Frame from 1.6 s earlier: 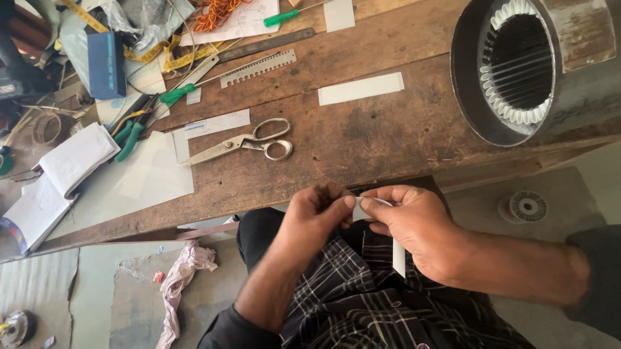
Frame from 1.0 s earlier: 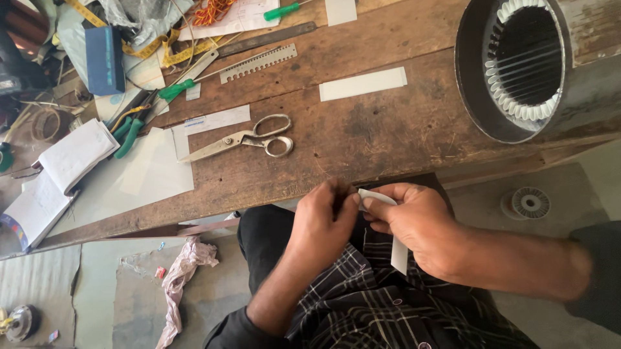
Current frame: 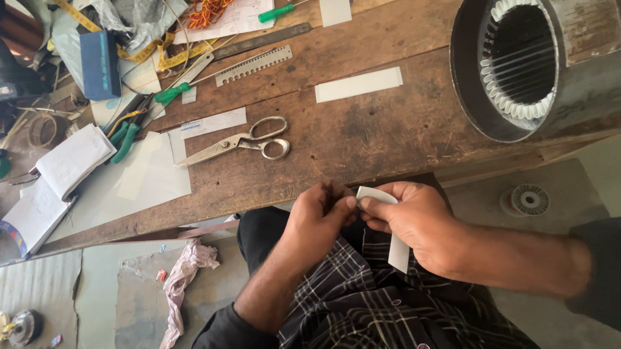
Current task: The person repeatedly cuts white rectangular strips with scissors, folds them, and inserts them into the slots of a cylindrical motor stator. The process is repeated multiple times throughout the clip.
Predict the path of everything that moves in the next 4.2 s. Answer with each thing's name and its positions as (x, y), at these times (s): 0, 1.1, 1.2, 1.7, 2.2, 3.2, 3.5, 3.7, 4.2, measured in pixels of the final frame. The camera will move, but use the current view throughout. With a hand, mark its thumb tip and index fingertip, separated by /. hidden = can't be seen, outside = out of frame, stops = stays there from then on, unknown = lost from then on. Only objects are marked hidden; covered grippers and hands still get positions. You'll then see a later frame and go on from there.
white rectangular insulation strip: (389, 199) (378, 197) (374, 195) (378, 177) (344, 201) (379, 179) (382, 180) (389, 178) (396, 183)
left hand: (354, 201)/(351, 200) (338, 200)/(332, 201) (336, 194)/(327, 193) (361, 197)/(365, 197) (294, 193)/(304, 188) (337, 179)/(339, 180) (342, 177)/(343, 178) (352, 173)/(351, 177) (356, 179)/(356, 183)
right hand: (363, 202)/(362, 201) (352, 195)/(346, 194) (353, 195)/(345, 196) (367, 140)/(363, 142) (389, 129)/(380, 144) (356, 180)/(353, 178) (360, 181)/(356, 181) (367, 178)/(361, 179) (369, 184)/(367, 182)

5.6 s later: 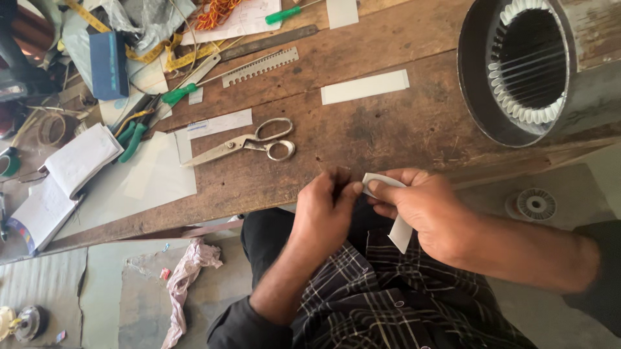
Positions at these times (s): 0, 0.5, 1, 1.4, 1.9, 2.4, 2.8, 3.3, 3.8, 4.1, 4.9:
white rectangular insulation strip: (396, 184) (389, 188) (345, 185) (334, 197) (338, 264) (371, 185) (389, 175) (394, 151) (430, 127) (396, 124) (388, 120)
large metal scissors: (244, 142) (244, 142) (244, 142) (244, 142) (244, 142) (244, 142) (266, 121) (361, 109) (419, 104) (392, 85) (387, 80)
left hand: (358, 189)/(351, 182) (347, 188)/(341, 182) (298, 176)/(293, 175) (289, 189)/(297, 176) (342, 208)/(337, 206) (273, 148)/(266, 127) (267, 132)/(257, 116) (382, 110)/(386, 117) (437, 106)/(414, 100) (411, 86)/(390, 81) (403, 78)/(384, 70)
right hand: (374, 184)/(372, 183) (366, 188)/(364, 187) (375, 188)/(377, 197) (368, 195)/(362, 204) (368, 208)/(366, 208) (414, 175)/(409, 186) (437, 157)/(424, 166) (433, 131)/(426, 148) (451, 122)/(440, 131) (423, 112)/(412, 125) (418, 108)/(406, 121)

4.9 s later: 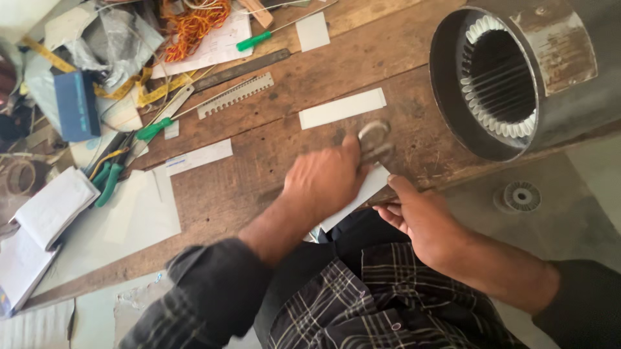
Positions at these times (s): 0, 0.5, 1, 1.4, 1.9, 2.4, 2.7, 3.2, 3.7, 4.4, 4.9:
white rectangular insulation strip: (361, 194) (371, 180) (391, 176) (378, 180) (374, 178) (374, 179) (372, 181) (373, 181) (369, 204) (368, 189) (361, 189)
large metal scissors: (353, 160) (351, 159) (356, 163) (314, 188) (305, 199) (308, 195) (293, 197) (310, 203) (307, 208) (326, 188) (299, 211)
left hand: (370, 165)/(349, 151) (370, 162)/(349, 150) (394, 168)/(364, 147) (337, 188)/(318, 187) (326, 198)/(305, 194) (325, 197)/(306, 191) (322, 194)/(303, 184) (322, 201)/(304, 191) (334, 206)/(314, 205) (348, 182)/(333, 176) (317, 207)/(300, 193)
right hand: (391, 181)/(380, 193) (385, 176)/(373, 184) (378, 193)/(369, 200) (374, 189)/(367, 198) (348, 201)/(347, 206) (344, 204)/(355, 219) (342, 204)/(357, 218) (343, 205)/(351, 219) (379, 208)/(379, 222) (353, 205)/(355, 218) (351, 203)/(350, 222)

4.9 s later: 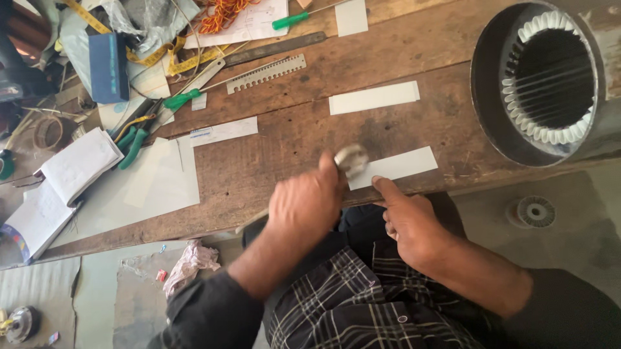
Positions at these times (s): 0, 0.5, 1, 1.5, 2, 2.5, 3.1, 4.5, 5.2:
white rectangular insulation strip: (391, 168) (391, 167) (387, 169) (363, 185) (390, 176) (374, 182) (371, 182) (396, 216) (457, 123)
large metal scissors: (325, 180) (320, 188) (307, 176) (294, 194) (367, 168) (357, 153) (353, 152) (264, 164) (264, 164)
left hand: (344, 179)/(326, 163) (342, 183)/(322, 169) (335, 173)/(311, 156) (333, 199)/(294, 173) (392, 177)/(370, 168) (382, 157)/(361, 145) (373, 154)/(357, 142) (406, 243)/(411, 202) (460, 137)/(463, 108)
right hand: (379, 182)/(374, 202) (377, 181)/(375, 202) (375, 183)/(376, 202) (406, 182)/(408, 192) (403, 183)/(407, 202) (399, 181)/(409, 204) (400, 180)/(408, 202) (416, 210)/(414, 209) (458, 184)/(452, 192)

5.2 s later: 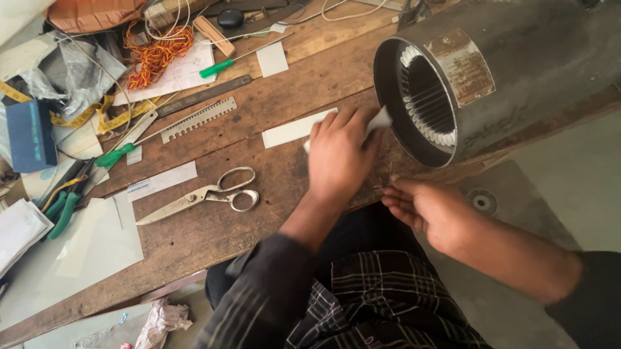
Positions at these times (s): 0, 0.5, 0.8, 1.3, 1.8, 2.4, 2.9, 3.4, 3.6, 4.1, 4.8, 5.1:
white rectangular insulation strip: (375, 120) (331, 125) (333, 124) (336, 121) (363, 109) (399, 93) (399, 95) (399, 95) hidden hidden hidden hidden
left hand: (380, 132)/(376, 106) (396, 106)/(395, 94) (396, 105)/(397, 94) (392, 113)/(400, 91) (385, 117)/(398, 88) (384, 115)/(390, 90) (380, 119)/(388, 94) (382, 115)/(386, 92) (392, 113)/(397, 89) (391, 109)/(394, 96) (394, 109)/(398, 93) (392, 100)/(393, 93)
right hand: (397, 179)/(394, 187) (393, 180)/(389, 199) stops

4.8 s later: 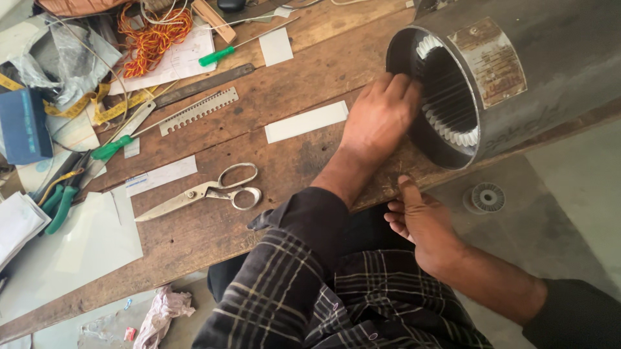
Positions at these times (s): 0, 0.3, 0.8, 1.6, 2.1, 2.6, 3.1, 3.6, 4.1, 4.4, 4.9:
white rectangular insulation strip: (307, 122) (307, 122) (307, 122) (329, 215) (292, 218) (346, 269) (361, 284) (363, 285) (364, 285) (350, 237) (352, 230)
left hand: (406, 106)/(412, 88) (405, 96)/(406, 88) (339, 139)/(314, 110) (300, 216)/(284, 198) (251, 222)/(255, 211) (306, 225)/(303, 221) (311, 239)/(314, 238) (320, 230)/(317, 229) (318, 227)/(316, 229) (317, 232)/(316, 232) (321, 229)/(319, 228)
right hand: (403, 181)/(399, 199) (402, 182)/(399, 198) (404, 179)/(396, 200) (365, 208)/(358, 211) (353, 208)/(348, 212) (322, 217)/(316, 221) (332, 236)/(328, 237) (330, 230)/(327, 232) (330, 232)/(325, 231) (329, 233)/(325, 232) (332, 227)/(331, 228)

